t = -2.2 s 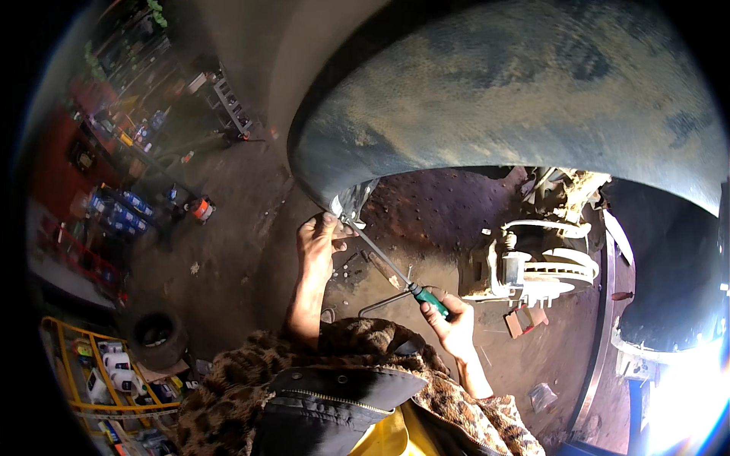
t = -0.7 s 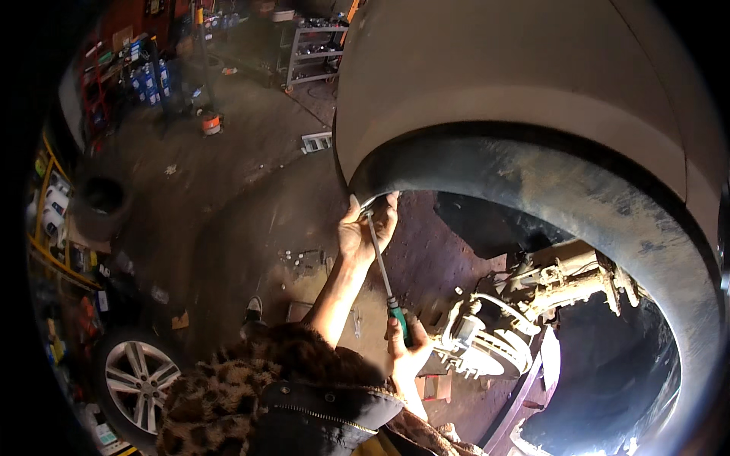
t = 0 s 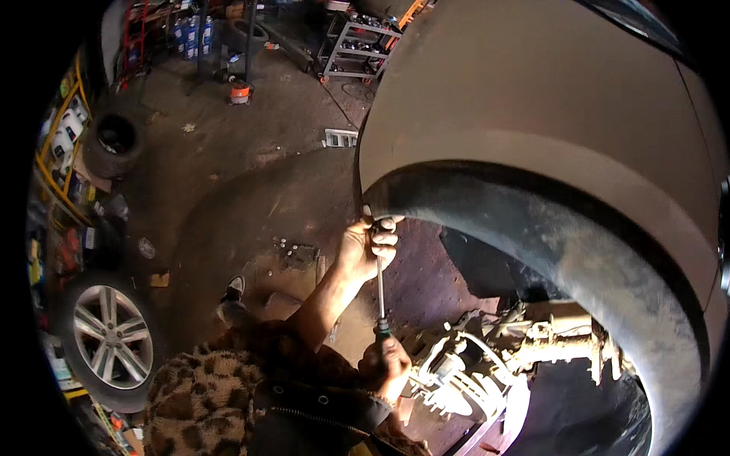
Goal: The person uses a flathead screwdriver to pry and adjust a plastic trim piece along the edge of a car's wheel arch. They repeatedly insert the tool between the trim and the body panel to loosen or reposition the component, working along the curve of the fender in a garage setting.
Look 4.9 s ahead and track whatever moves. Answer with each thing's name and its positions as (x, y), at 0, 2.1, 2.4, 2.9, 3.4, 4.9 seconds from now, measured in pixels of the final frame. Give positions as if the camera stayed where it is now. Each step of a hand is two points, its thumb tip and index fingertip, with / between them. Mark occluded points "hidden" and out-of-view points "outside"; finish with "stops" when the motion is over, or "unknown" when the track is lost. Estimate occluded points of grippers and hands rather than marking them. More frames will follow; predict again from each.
right hand: (389, 341)/(381, 342) (391, 340)/(397, 329) (408, 339)/(396, 343) (384, 342)/(399, 330) (379, 342)/(398, 326) (404, 336)/(380, 333)

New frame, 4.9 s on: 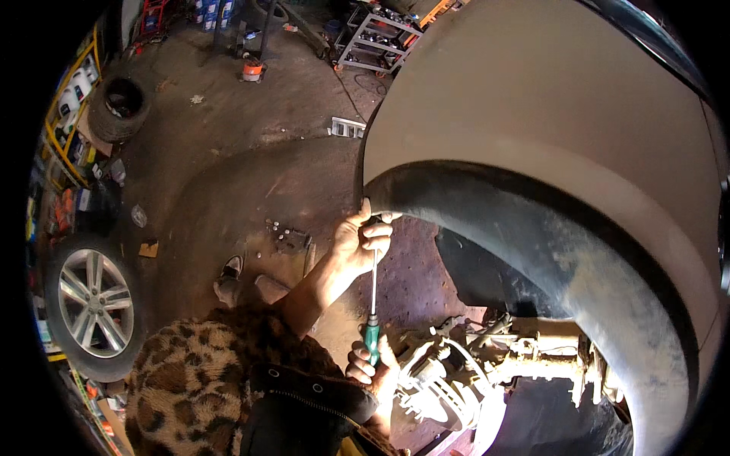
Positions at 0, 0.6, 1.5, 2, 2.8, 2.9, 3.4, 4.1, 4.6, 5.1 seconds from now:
left hand: (362, 198)/(384, 210) (372, 206)/(384, 215) (362, 196)/(380, 209) (361, 194)/(379, 210) (356, 192)/(397, 211) (366, 199)/(390, 213) (365, 195)/(404, 213) (359, 187)/(400, 205) (364, 196)/(381, 212) (364, 194)/(396, 211)
right hand: (389, 337)/(365, 330) (374, 342)/(363, 326) (384, 348)/(378, 335) (355, 342)/(374, 326) (349, 336)/(374, 321) (350, 336)/(372, 323) (370, 340)/(369, 326) (397, 337)/(377, 326) (394, 342)/(385, 328) (372, 342)/(391, 328)

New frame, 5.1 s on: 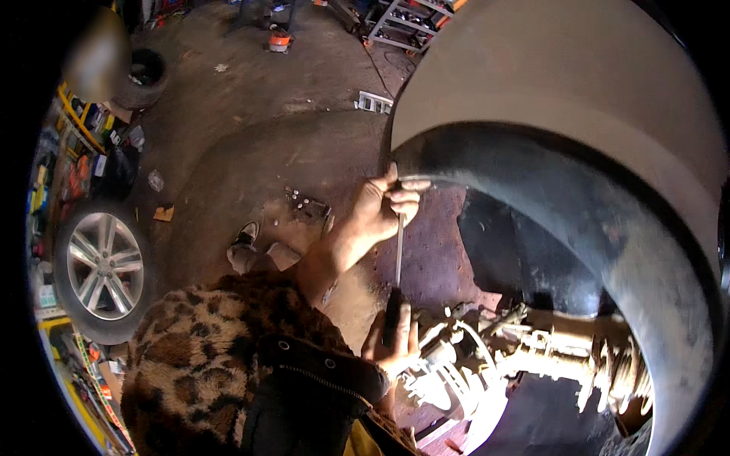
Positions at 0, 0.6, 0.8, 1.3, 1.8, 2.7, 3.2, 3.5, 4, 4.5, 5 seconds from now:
left hand: (389, 161)/(420, 182) (388, 154)/(425, 177) (394, 164)/(419, 180) (393, 161)/(405, 181) (396, 169)/(411, 194) (395, 171)/(420, 193) (387, 162)/(425, 185) (390, 167)/(410, 194) (386, 161)/(411, 177) (390, 163)/(410, 183) (388, 168)/(415, 187)
right hand: (383, 318)/(405, 304) (381, 310)/(403, 297) (376, 315)/(404, 306) (408, 314)/(393, 306) (396, 320)/(399, 312) (399, 319)/(392, 308) (367, 315)/(396, 297) (382, 319)/(386, 301) (370, 312)/(397, 298) (409, 318)/(385, 302) (377, 319)/(395, 304)

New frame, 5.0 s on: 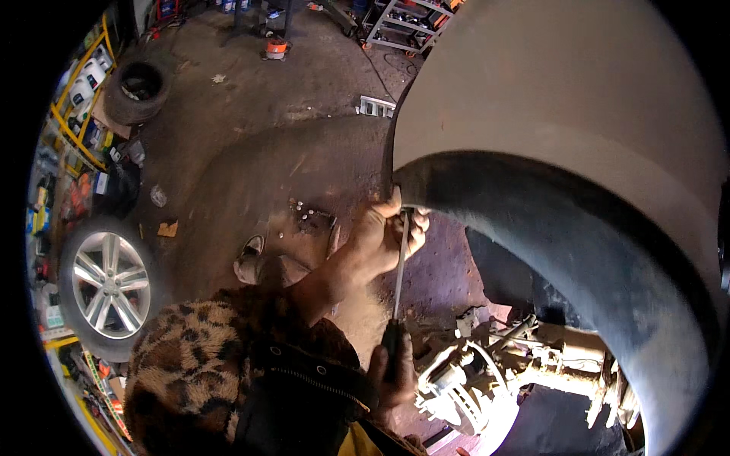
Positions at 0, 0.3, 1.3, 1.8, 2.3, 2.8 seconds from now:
right hand: (388, 346)/(406, 330) (412, 343)/(385, 336) (417, 345)/(393, 322) (400, 341)/(405, 323) (374, 334)/(407, 324) (418, 344)/(398, 321)

